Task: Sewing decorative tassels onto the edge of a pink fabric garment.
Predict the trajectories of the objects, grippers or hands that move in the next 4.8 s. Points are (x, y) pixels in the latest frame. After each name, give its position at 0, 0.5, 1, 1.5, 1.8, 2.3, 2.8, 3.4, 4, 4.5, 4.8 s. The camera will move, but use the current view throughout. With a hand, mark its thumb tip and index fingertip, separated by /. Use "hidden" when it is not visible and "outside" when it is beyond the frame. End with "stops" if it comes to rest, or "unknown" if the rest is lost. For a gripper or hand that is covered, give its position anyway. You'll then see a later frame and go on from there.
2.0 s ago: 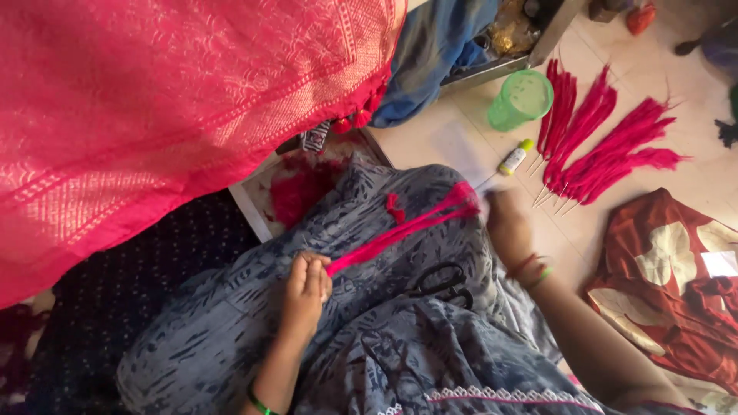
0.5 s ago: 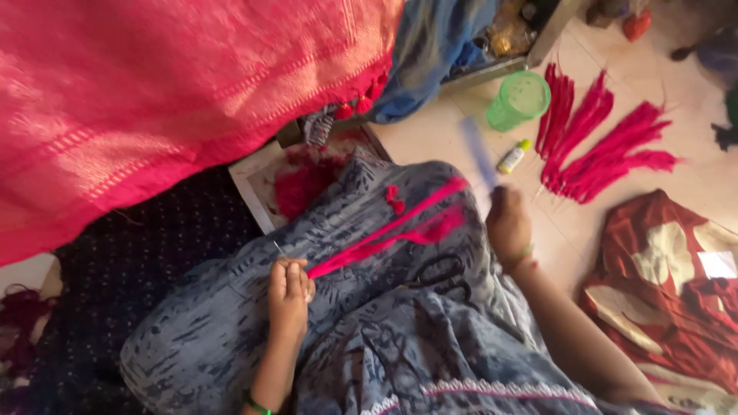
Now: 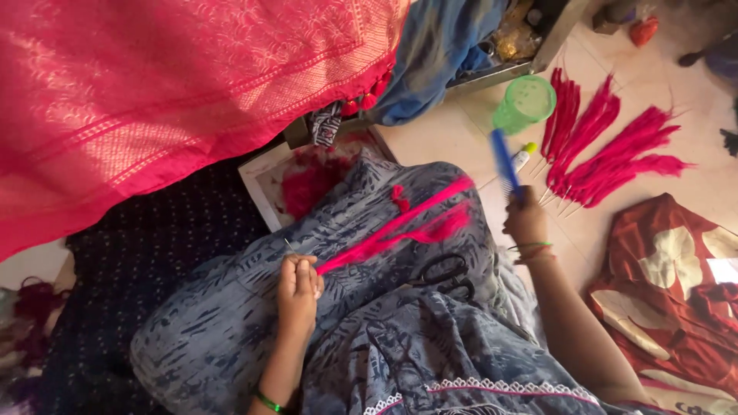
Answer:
blue comb: (507, 167) (447, 198) (531, 161) (527, 132) (484, 148) (490, 154) (479, 149) (467, 178) (510, 142) (494, 147) (496, 138)
pink thread bundle: (394, 231) (416, 214) (422, 216) (435, 208) (445, 213) (430, 215) (422, 223) (415, 223) (416, 218) stops
left hand: (302, 261)/(312, 262) (376, 196)/(387, 196) (344, 241)/(356, 231) (371, 236)/(379, 241) (387, 241)/(393, 247) (368, 248)/(375, 251) (345, 255)/(353, 259) (338, 256)/(347, 259) (338, 255)/(347, 258) (334, 253)/(341, 255) (324, 252)/(333, 255)
right hand: (510, 199)/(510, 199) (454, 253)/(440, 252) (534, 168)/(538, 170) (524, 175)/(523, 186) (488, 183)/(496, 181) (512, 173)/(512, 179) (500, 187)/(504, 184) (490, 188)/(491, 182) (503, 181)/(506, 172) (496, 184)/(499, 178) (500, 183)/(501, 175)

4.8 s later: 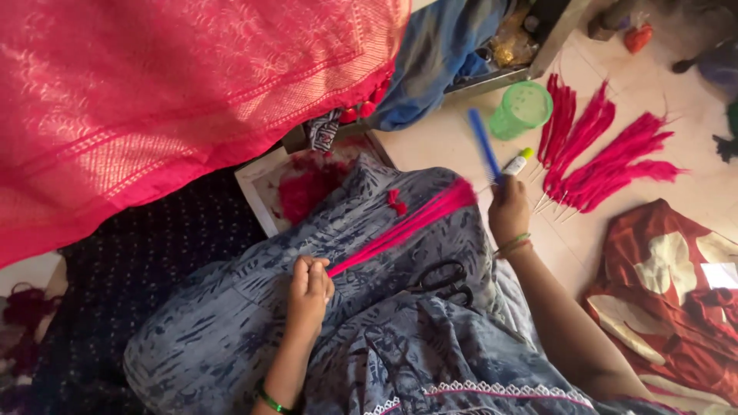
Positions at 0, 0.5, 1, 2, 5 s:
blue comb: (485, 149) (480, 151) (499, 163) (455, 183) (318, 352)
pink thread bundle: (402, 231) (392, 236) (388, 238) (388, 240) hidden
pink saree with gold pattern: (179, 98) (179, 98) (179, 98) (179, 98) (150, 135)
left hand: (317, 263)/(326, 266) (300, 268)/(310, 270) (293, 269)/(302, 271) (292, 271)/(302, 272) (327, 194)/(311, 162)
right hand: (490, 193)/(491, 185) (481, 197)/(484, 188) (491, 200)/(496, 197) (483, 216)/(482, 206) unknown

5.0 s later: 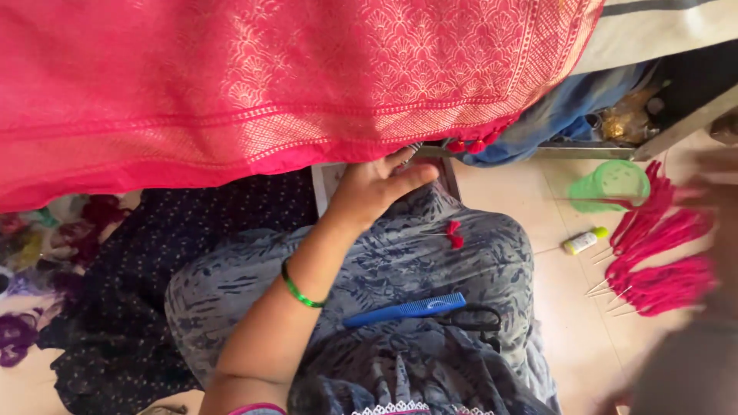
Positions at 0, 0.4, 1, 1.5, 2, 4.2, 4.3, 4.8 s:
pink thread bundle: hidden hidden hidden hidden (513, 110) hidden (507, 259) (441, 184)
pink saree with gold pattern: (283, 86) (277, 83) (275, 84) (267, 81) (275, 92) (301, 76) (306, 74) (270, 62)
left hand: (434, 180)/(424, 149) (433, 163)/(445, 161) (440, 195)/(445, 190) (438, 177)/(445, 207) (485, 179)/(490, 185) (463, 178)/(471, 162) (471, 173)/(476, 160) (439, 167)/(449, 175)

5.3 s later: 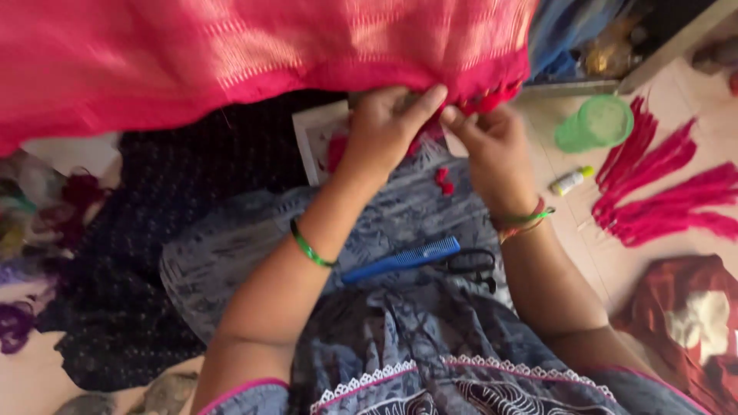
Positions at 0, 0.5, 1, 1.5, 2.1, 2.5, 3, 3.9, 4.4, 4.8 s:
blue comb: (401, 261) (400, 262) (412, 273) (553, 121) (542, 119) (531, 121) (500, 150) (411, 255) stops
pink thread bundle: (429, 129) (435, 129) (424, 127) (427, 144) (420, 143) (424, 142) (428, 143) (432, 131) (412, 144) hidden
pink saree with gold pattern: (259, 48) (273, 48) (250, 40) (255, 30) (249, 29) (250, 28) (246, 20) (247, 22) (255, 25) (264, 21)
left hand: (436, 95)/(436, 104) (447, 92)/(453, 93) (446, 91)/(454, 91) (453, 96)/(448, 118) (442, 100)/(441, 107) (442, 100)/(443, 114) (446, 106)/(442, 115) (431, 133)/(442, 141) (437, 136)/(438, 129) (444, 144)/(445, 143)
right hand: (449, 113)/(450, 105) (392, 276)/(383, 270) (418, 268)/(406, 262) (524, 145)/(510, 121) (517, 151)/(495, 129) (512, 139)/(486, 115) (511, 171)/(480, 144) (449, 209)/(447, 191) (444, 131)/(432, 130) (457, 124)/(439, 97)

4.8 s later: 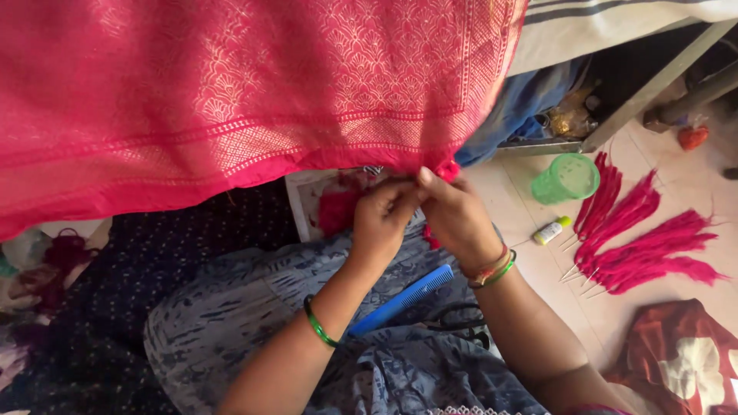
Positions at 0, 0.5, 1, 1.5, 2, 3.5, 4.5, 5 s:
pink thread bundle: hidden hidden hidden (423, 197) (408, 185) (421, 228) (410, 184) (423, 198)
pink saree with gold pattern: (254, 95) (234, 92) (226, 90) (228, 84) (196, 86) (246, 101) (246, 97) (239, 104)
needle with gold thread: hidden hidden hidden hidden hidden (434, 200) (425, 232) (421, 249)
left hand: (420, 192)/(422, 191) (412, 180)/(418, 181) (409, 178)/(406, 171) (416, 173)/(423, 173) (412, 168)/(414, 166) (412, 177)/(419, 179) (395, 172)/(401, 170) (415, 184)/(422, 190)
right hand: (429, 176)/(412, 152) (419, 191)/(411, 184) (418, 179)/(402, 173) (494, 120)/(499, 119) unknown

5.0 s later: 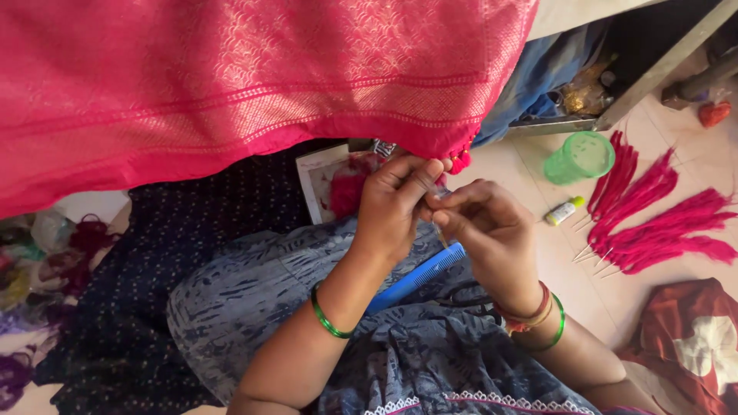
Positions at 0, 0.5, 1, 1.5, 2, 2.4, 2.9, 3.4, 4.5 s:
pink thread bundle: (442, 179) (431, 170) (435, 176) (425, 194) (415, 190) (402, 170) (409, 177) hidden hidden
pink saree with gold pattern: (254, 81) (250, 86) (259, 83) (243, 75) (244, 68) (237, 69) (237, 72) (233, 64) (259, 63)
needle with gold thread: (439, 231) (449, 212) hidden hidden hidden hidden hidden hidden hidden
left hand: (433, 165)/(441, 171) (419, 154)/(427, 157) (434, 158)/(435, 164) (434, 175)/(432, 183) (417, 161)/(422, 157) (420, 159)/(416, 155) (408, 170)/(409, 163) (407, 163)/(408, 157) (425, 161)/(425, 154)
right hand: (444, 217)/(447, 206) (481, 235)/(496, 221) (494, 230)/(500, 201) (461, 149)/(460, 138) (420, 150)/(405, 141) (429, 144)/(420, 137) (456, 177)/(441, 162) (412, 142)/(393, 135) (427, 148)/(421, 142)

